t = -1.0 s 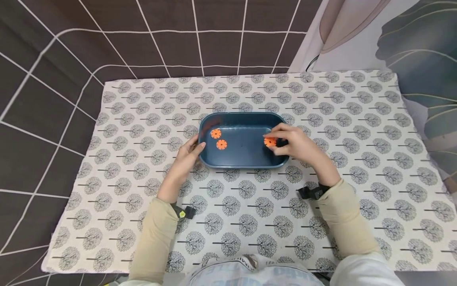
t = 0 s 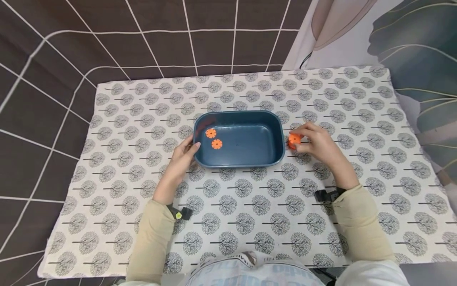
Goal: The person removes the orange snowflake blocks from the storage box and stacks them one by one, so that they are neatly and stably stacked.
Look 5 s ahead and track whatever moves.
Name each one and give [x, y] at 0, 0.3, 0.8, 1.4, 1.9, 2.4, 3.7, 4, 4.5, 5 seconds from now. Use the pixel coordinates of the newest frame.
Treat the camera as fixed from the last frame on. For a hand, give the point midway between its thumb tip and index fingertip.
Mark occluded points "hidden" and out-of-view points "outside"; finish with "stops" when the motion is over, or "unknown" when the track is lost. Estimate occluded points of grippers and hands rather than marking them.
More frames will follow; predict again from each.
right hand: [296, 142] [298, 143] [297, 144] [296, 145] [296, 144] [299, 141] [240, 131] [228, 134] [217, 143] [215, 144]

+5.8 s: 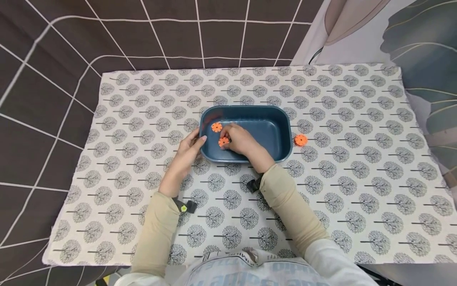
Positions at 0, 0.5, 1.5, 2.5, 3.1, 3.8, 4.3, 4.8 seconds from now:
orange snowflake block: [224, 142] [223, 142] [224, 142] [256, 138] [291, 135] [302, 136] stops
right hand: [223, 143] [223, 143] [222, 145] [257, 141] [292, 137] [306, 138] stops

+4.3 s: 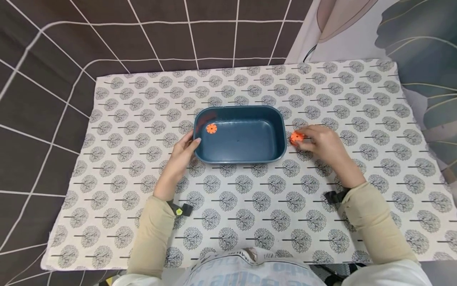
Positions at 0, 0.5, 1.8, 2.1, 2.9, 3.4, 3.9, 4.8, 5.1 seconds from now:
right hand: [300, 139] [300, 139] [296, 130] [288, 119] [241, 120] [217, 125] [211, 127] [211, 129] [213, 131]

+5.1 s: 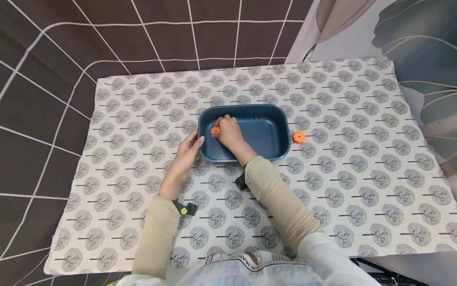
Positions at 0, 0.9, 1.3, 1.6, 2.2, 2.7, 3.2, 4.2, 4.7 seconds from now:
orange snowflake block: [216, 130] [215, 131] [216, 132] [218, 131] [230, 131] [244, 133] [271, 128] [301, 133] [300, 136]
right hand: [215, 130] [216, 133] [219, 133] [219, 132] [229, 131] [244, 134] [271, 129] [303, 133] [302, 136]

